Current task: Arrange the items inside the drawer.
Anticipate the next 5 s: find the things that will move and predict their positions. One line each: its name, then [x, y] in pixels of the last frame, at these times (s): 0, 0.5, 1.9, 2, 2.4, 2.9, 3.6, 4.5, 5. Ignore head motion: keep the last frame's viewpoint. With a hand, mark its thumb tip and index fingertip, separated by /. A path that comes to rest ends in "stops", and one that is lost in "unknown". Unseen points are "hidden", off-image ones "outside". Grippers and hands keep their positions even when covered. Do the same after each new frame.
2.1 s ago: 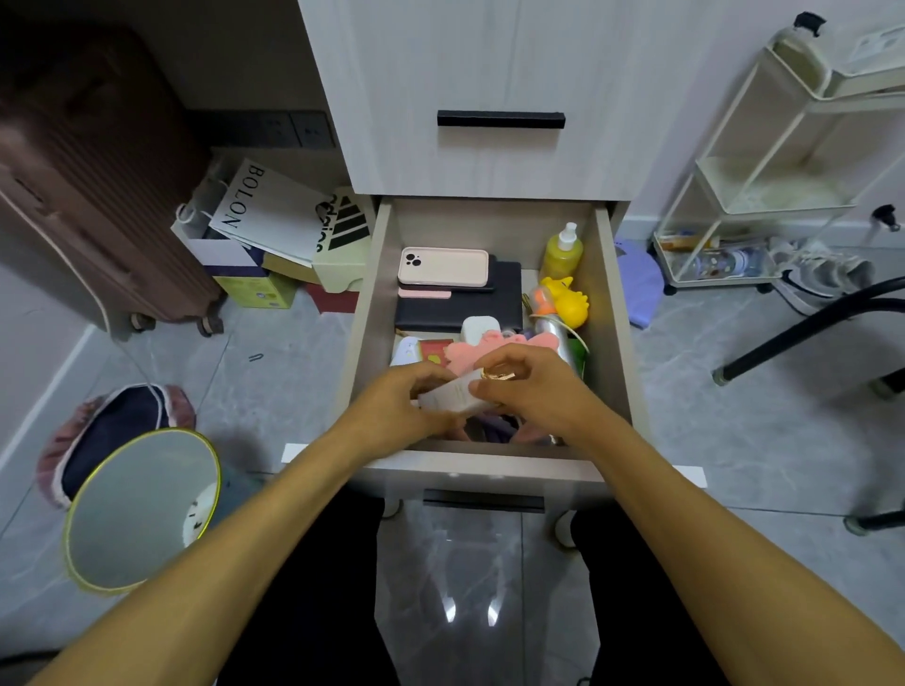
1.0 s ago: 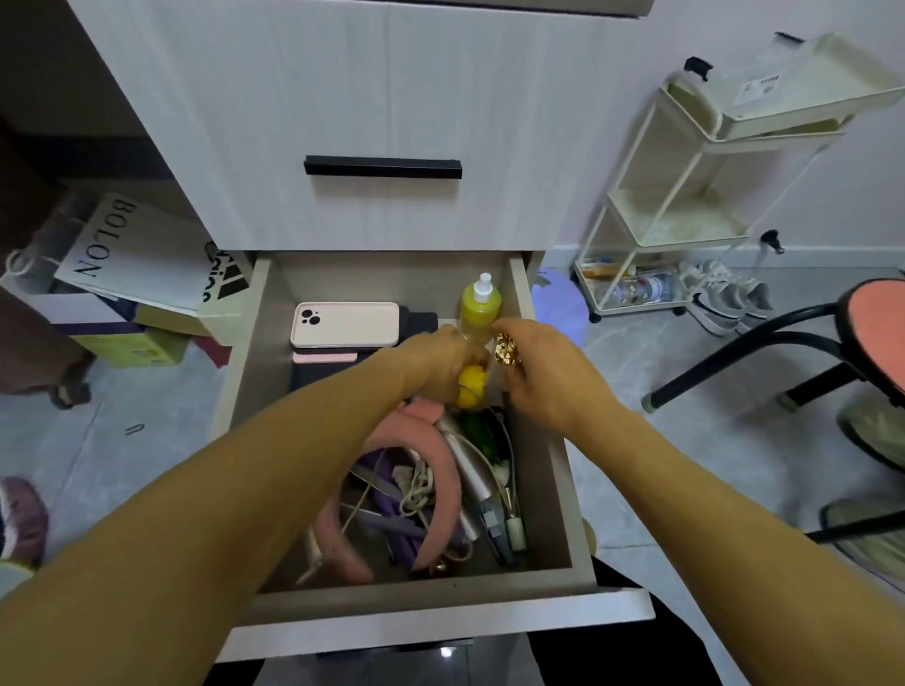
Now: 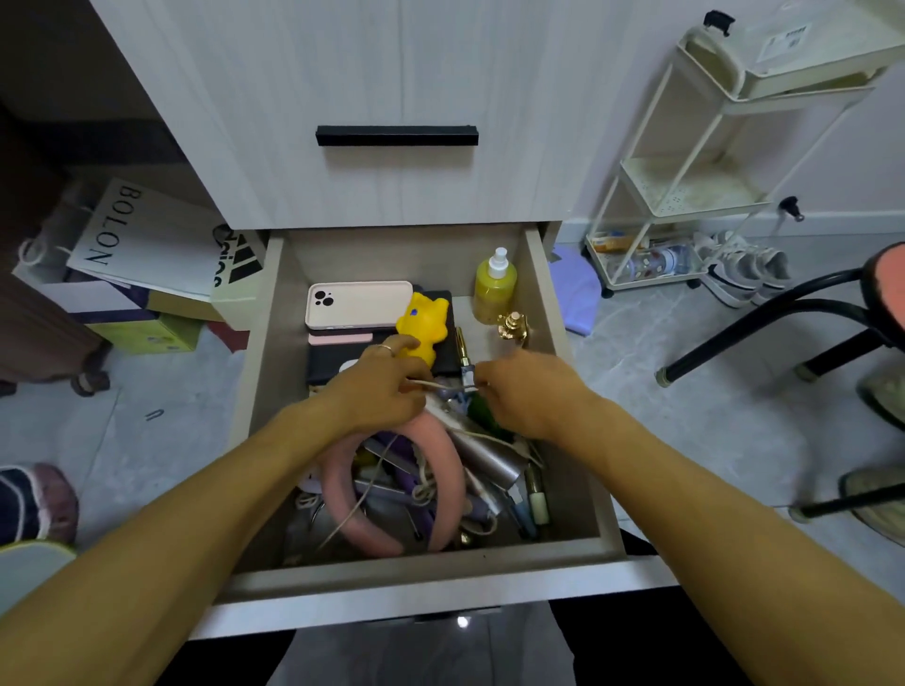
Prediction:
yellow duck toy: [423, 325] [470, 350] stops
pink plush headband: [396, 460] [385, 505] [390, 540] [300, 489] [313, 465] [351, 514] [374, 538] stops
silver spray bottle with orange nozzle: [478, 446] [478, 446] [436, 421] [399, 422] [356, 361] stops
silver spray bottle with orange nozzle: hidden [458, 490] [458, 490] [475, 517] [474, 515] [406, 457] [398, 444] [423, 437] [423, 437]
left hand: [420, 399]/[429, 394] [378, 477]/[387, 447] [423, 472]/[459, 412] [447, 509]/[466, 471] [454, 526]/[461, 484] [384, 464]/[402, 421] [362, 465]/[392, 417] [447, 391]/[444, 377] [515, 305]/[509, 293]
right hand: [484, 382]/[485, 379] [467, 454]/[487, 406] [503, 496]/[507, 494] [502, 499]/[503, 500] [508, 485]/[501, 483] [506, 467]/[485, 459] [446, 530]/[445, 507] [508, 375]/[496, 373] [552, 345]/[549, 328]

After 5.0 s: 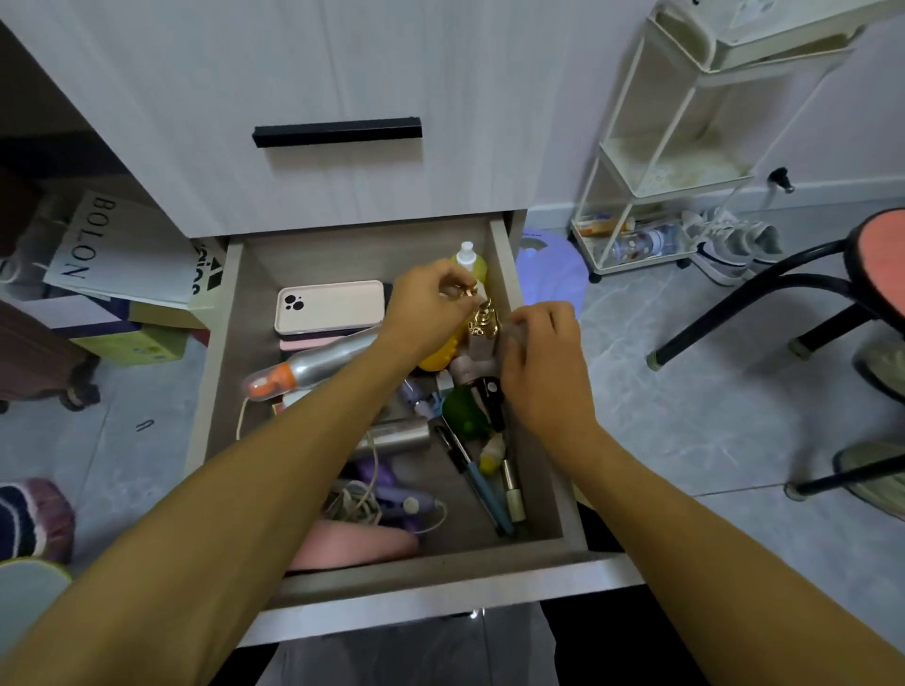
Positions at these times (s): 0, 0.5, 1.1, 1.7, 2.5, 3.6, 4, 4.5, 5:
frosted perfume bottle with gold cap: [482, 331] [485, 334] [488, 331] [482, 300] stops
yellow duck toy: [441, 354] [441, 354] [441, 354] [441, 354] [447, 318] [439, 475] stops
silver spray bottle with orange nozzle: [314, 365] [314, 365] [314, 365] [314, 365] [314, 365] [314, 365] [298, 367] [332, 359] [370, 350]
dark teal nail polish with gold cap: hidden hidden hidden hidden hidden [439, 368] [443, 367] [426, 362] [400, 318]
left hand: [480, 298]/[473, 285] [484, 310]/[488, 298] [484, 310]/[491, 298] [482, 291]/[482, 276] [452, 355]/[430, 309] [406, 378]/[416, 379] [430, 350]/[450, 336] [402, 348]/[422, 346] [386, 315]/[394, 314]
right hand: [517, 337]/[513, 320] [515, 335]/[511, 321] [514, 335]/[507, 323] [516, 337]/[510, 321] [514, 339]/[508, 325] [479, 393]/[468, 374] [463, 368]/[463, 364] stops

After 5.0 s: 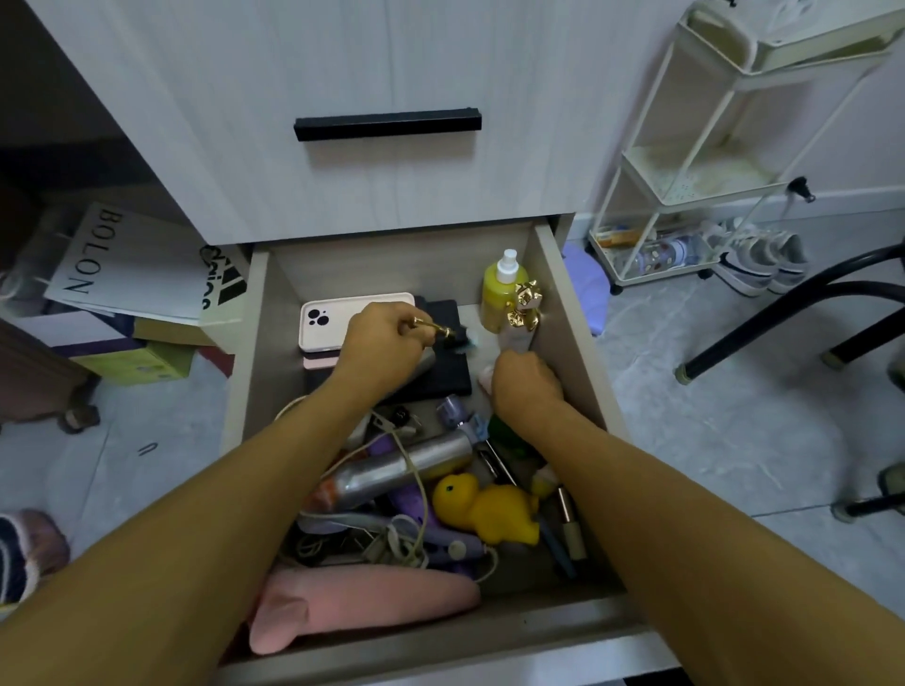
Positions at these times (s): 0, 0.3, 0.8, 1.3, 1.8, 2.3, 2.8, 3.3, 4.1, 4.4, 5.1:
silver spray bottle with orange nozzle: [413, 368] [411, 364] [379, 403] stops
dark teal nail polish with gold cap: [441, 332] [440, 303] [467, 286] [469, 277] stops
pink nail polish bottle: [488, 378] [485, 365] [488, 343] [492, 320] [470, 311] [469, 310] [472, 308] [473, 299] stops
black nail polish bottle: [520, 412] [520, 412] [520, 412] [520, 412] [520, 412] [520, 412] [520, 412] hidden hidden hidden [595, 509]
left hand: [425, 329]/[433, 328] [429, 295]/[440, 304] [465, 277]/[463, 295] [472, 321]/[487, 297] [460, 324]/[471, 310] [471, 313]/[448, 317] [471, 322]/[457, 324] [448, 416]/[471, 397] [466, 453]/[466, 441] [488, 477]/[501, 471] [567, 506]/[560, 490]
right hand: [506, 385]/[505, 381] [497, 371]/[500, 369] [529, 339]/[509, 331] [515, 312]/[505, 290] [526, 294]/[511, 266] [513, 303]/[497, 287] [508, 311]/[496, 291] [512, 394]/[499, 376] [524, 408]/[504, 383] [571, 518]/[571, 515] [637, 537]/[618, 503]

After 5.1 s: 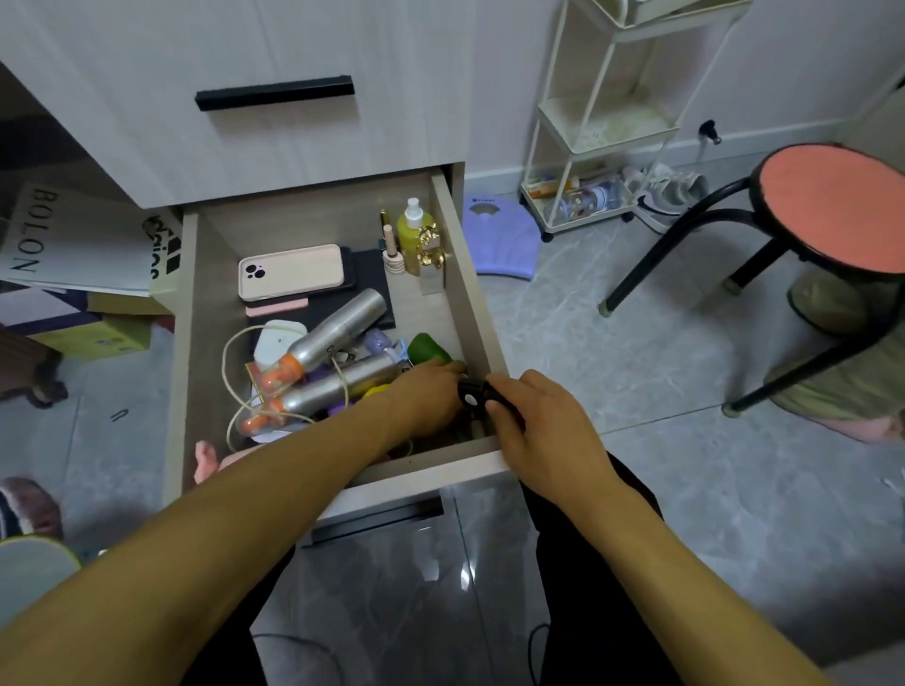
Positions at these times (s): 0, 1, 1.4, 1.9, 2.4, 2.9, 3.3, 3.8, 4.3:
silver spray bottle with orange nozzle: [322, 339] [322, 339] [322, 339] [322, 339] [322, 339] [322, 339] [349, 299] [303, 296] [318, 309]
black nail polish bottle: [481, 396] [478, 379] [424, 310] [397, 255] [399, 263] [396, 269] [404, 264] stops
pale green nail polish with silver cap: hidden [428, 378] [377, 293] [373, 262] [385, 255] stops
left hand: [467, 401]/[466, 393] [427, 374]/[429, 367] [374, 287]/[372, 286] [372, 263]/[372, 260] [381, 258]/[385, 262] [365, 261]/[379, 256] [363, 327]/[364, 300] [322, 341]/[333, 315] [343, 348]/[349, 331]
right hand: [488, 398]/[482, 380] [494, 382]/[483, 371] [428, 300]/[432, 303] [399, 235]/[399, 234] [397, 242]/[396, 241] [397, 247]/[391, 248] [400, 299]/[395, 295] [364, 335]/[390, 333] [385, 323]/[407, 324]

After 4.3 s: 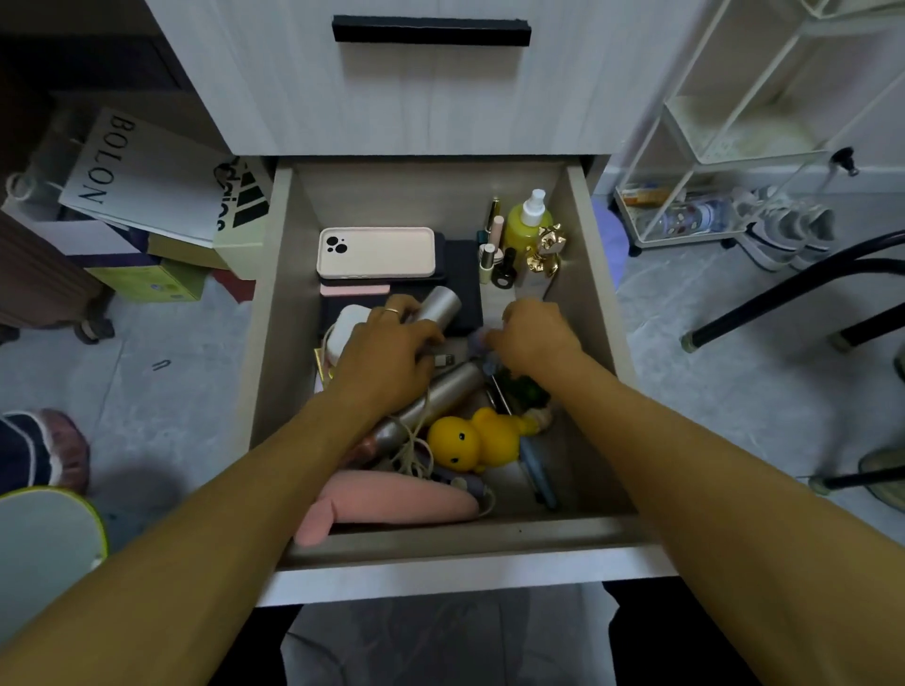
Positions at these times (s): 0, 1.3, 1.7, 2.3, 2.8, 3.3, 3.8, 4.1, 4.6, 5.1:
silver spray bottle with orange nozzle: [431, 314] [431, 303] [438, 301] [455, 325] stops
green toy figure: [525, 390] [525, 390] [517, 395] [484, 355] [467, 336] [465, 341] [541, 296] [539, 301] stops
lavender nail polish bottle: [482, 341] [493, 281] stops
left hand: [429, 354]/[437, 335] [434, 346]/[441, 329] [450, 351]/[454, 331] [478, 347]/[471, 329] [443, 319]/[459, 303] [460, 363]/[467, 318] [535, 318]/[532, 295] [536, 319]/[525, 298] [532, 319]/[520, 312] [546, 430]/[530, 387]
right hand: [480, 333]/[505, 338] [496, 306]/[488, 308] [503, 360]/[519, 344] [463, 379]/[466, 323] [483, 344]/[486, 313] [530, 330]/[516, 292] [593, 299]/[591, 278] [593, 299]/[590, 278] [591, 296]/[590, 278] [593, 295]/[589, 287]

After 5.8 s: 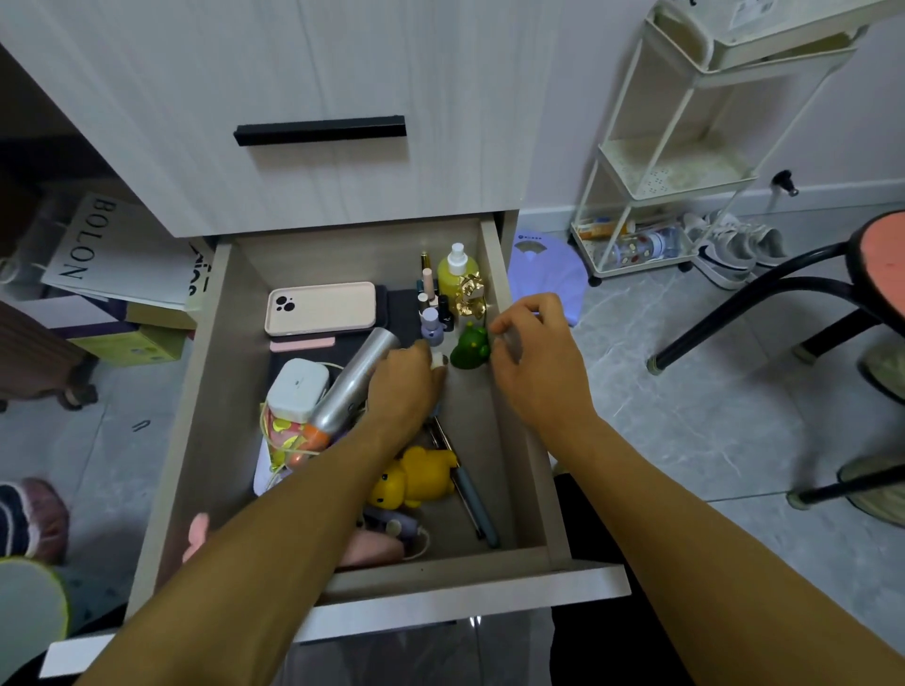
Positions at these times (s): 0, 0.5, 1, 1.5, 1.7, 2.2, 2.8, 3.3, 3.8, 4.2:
yellow duck toy: [414, 477] [414, 477] [414, 477] [414, 477] [414, 477] [414, 477] [414, 477] [417, 477] [365, 454] [359, 453]
silver spray bottle with orange nozzle: [346, 392] [346, 392] [346, 392] [346, 392] [346, 392] [346, 392] [321, 399] [330, 377] stops
silver spray bottle with orange nozzle: hidden hidden hidden hidden hidden hidden [314, 475] [335, 440] [353, 409] [351, 408]
thin black and silver pen: [458, 489] [458, 489] [458, 489] [458, 489] [458, 489] [458, 489] [458, 489] [458, 489] [443, 480] [432, 478]
white square charger: [298, 389] [298, 389] [298, 389] [298, 389] [298, 389] [298, 389] [298, 389] [298, 389] [276, 372] [271, 373]
left hand: [443, 359]/[424, 357] [444, 371]/[442, 345] [439, 362]/[422, 370] [438, 362]/[421, 366] [437, 359]/[419, 365] [395, 402]/[390, 399] [288, 459]/[304, 457] [388, 458]/[397, 440] [366, 469]/[356, 441] [337, 480]/[341, 430]
right hand: [499, 336]/[496, 329] [499, 336]/[496, 330] [499, 336]/[497, 329] [498, 336]/[496, 329] [499, 338]/[495, 331] [447, 396]/[444, 378] [369, 408]/[341, 369] [458, 439]/[464, 420] [425, 450]/[442, 420] [425, 457]/[444, 453]

